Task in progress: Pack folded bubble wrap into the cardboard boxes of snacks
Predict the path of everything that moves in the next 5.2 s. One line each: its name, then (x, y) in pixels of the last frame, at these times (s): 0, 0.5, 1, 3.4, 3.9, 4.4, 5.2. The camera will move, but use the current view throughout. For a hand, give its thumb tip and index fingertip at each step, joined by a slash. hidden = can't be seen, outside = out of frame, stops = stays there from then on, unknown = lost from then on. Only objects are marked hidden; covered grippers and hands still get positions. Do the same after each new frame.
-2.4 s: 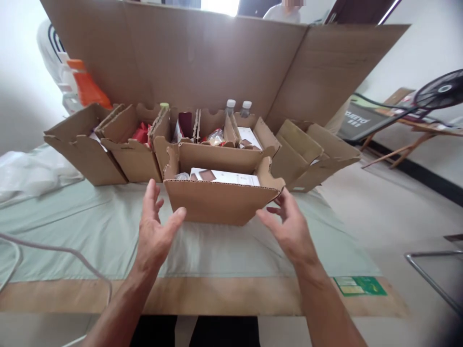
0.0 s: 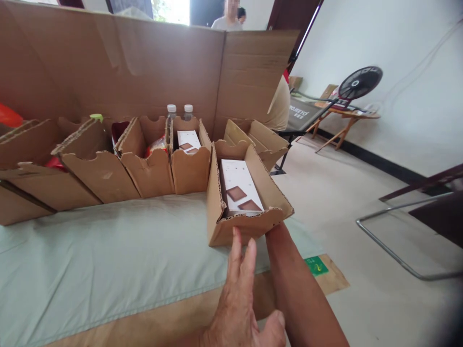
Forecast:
cardboard box with white carton: (242, 198) (241, 171) (211, 151) stops
cardboard box with white carton: (191, 156) (191, 156) (191, 156) hidden (127, 238) (154, 223) (147, 188)
white snack carton: (189, 142) (189, 142) (189, 142) (139, 231) (161, 239) (143, 175) (143, 175)
left hand: (265, 309)/(249, 241) (252, 242)/(250, 201) (244, 222)/(242, 201) unknown

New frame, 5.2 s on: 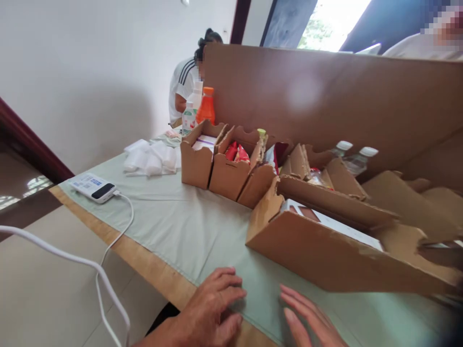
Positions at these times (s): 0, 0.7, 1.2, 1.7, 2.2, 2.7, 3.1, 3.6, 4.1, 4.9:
folded bubble wrap piece: hidden (174, 150) (221, 244) (275, 313) outside outside (274, 326) (282, 325) (287, 332) (239, 298)

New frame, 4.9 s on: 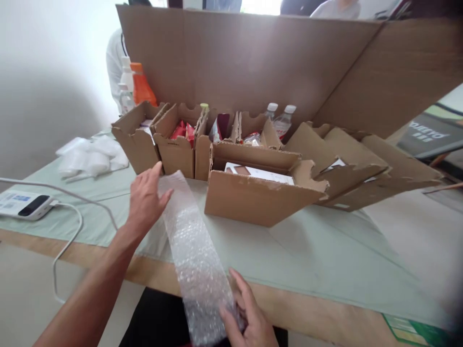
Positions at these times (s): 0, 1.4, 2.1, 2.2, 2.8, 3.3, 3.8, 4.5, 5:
folded bubble wrap piece: (195, 255) (175, 242) (176, 249) (176, 247) (174, 266) (179, 279) (183, 274) (254, 252) (208, 151)
left hand: (169, 191)/(160, 169) (170, 284)/(176, 264) (163, 274)/(168, 256) (166, 263)/(169, 246) (169, 275)/(179, 256) (174, 270)/(185, 255) (179, 264)/(178, 254) (198, 257)/(198, 238) (202, 255)/(208, 254)
right hand: (229, 308)/(229, 272) (194, 268)/(185, 269) (190, 267)/(181, 261) (193, 264)/(187, 251) (188, 276)/(183, 266) (197, 275)/(196, 276) (186, 308)/(189, 280) (283, 258)/(279, 239) (231, 150)/(232, 154)

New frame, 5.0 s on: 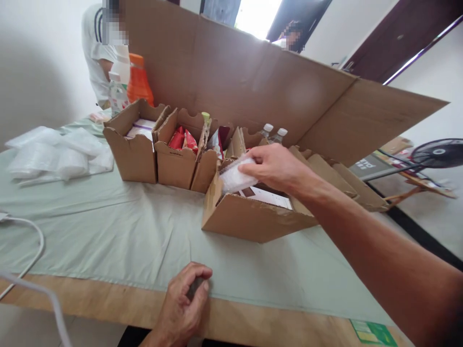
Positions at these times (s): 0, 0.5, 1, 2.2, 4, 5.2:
cardboard box with white carton: (253, 207) (253, 207) (253, 207) (222, 210) (311, 223) (289, 180)
folded bubble wrap piece: (237, 175) (225, 190) hidden (160, 198) hidden hidden
left hand: (206, 278)/(213, 277) (205, 279)/(213, 280) (206, 279)/(215, 280) (190, 253)/(169, 215) (297, 313)/(314, 270) (269, 283)/(278, 261)
right hand: (243, 167)/(244, 172) (224, 183)/(230, 190) (223, 190)/(226, 194) (288, 263)/(284, 226) (334, 230)/(302, 221) (304, 226)/(286, 221)

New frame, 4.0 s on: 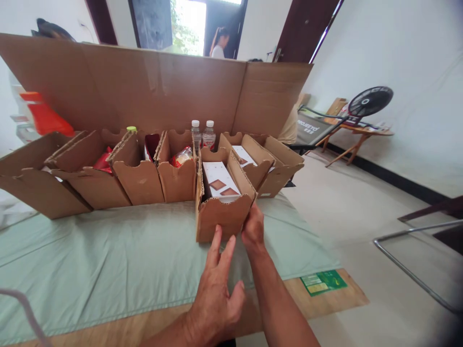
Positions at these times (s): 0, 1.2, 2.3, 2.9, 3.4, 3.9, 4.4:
cardboard box with white carton: (223, 196) (210, 162) stops
cardboard box with red and yellow snack bag: (178, 167) (178, 167) (178, 167) (178, 167) (177, 199) (126, 224) (128, 234)
left hand: (231, 285)/(234, 238) (216, 266)/(223, 242) (113, 291)/(121, 278) (111, 291)/(120, 278) (150, 259)/(132, 230) (60, 283)/(55, 262) (109, 301)/(96, 275)
right hand: (249, 196)/(233, 197) (238, 201)/(228, 202) (182, 179)/(177, 162) (136, 264)/(125, 257) (188, 206)/(186, 207) (152, 288)/(154, 279) (179, 226)/(177, 208)

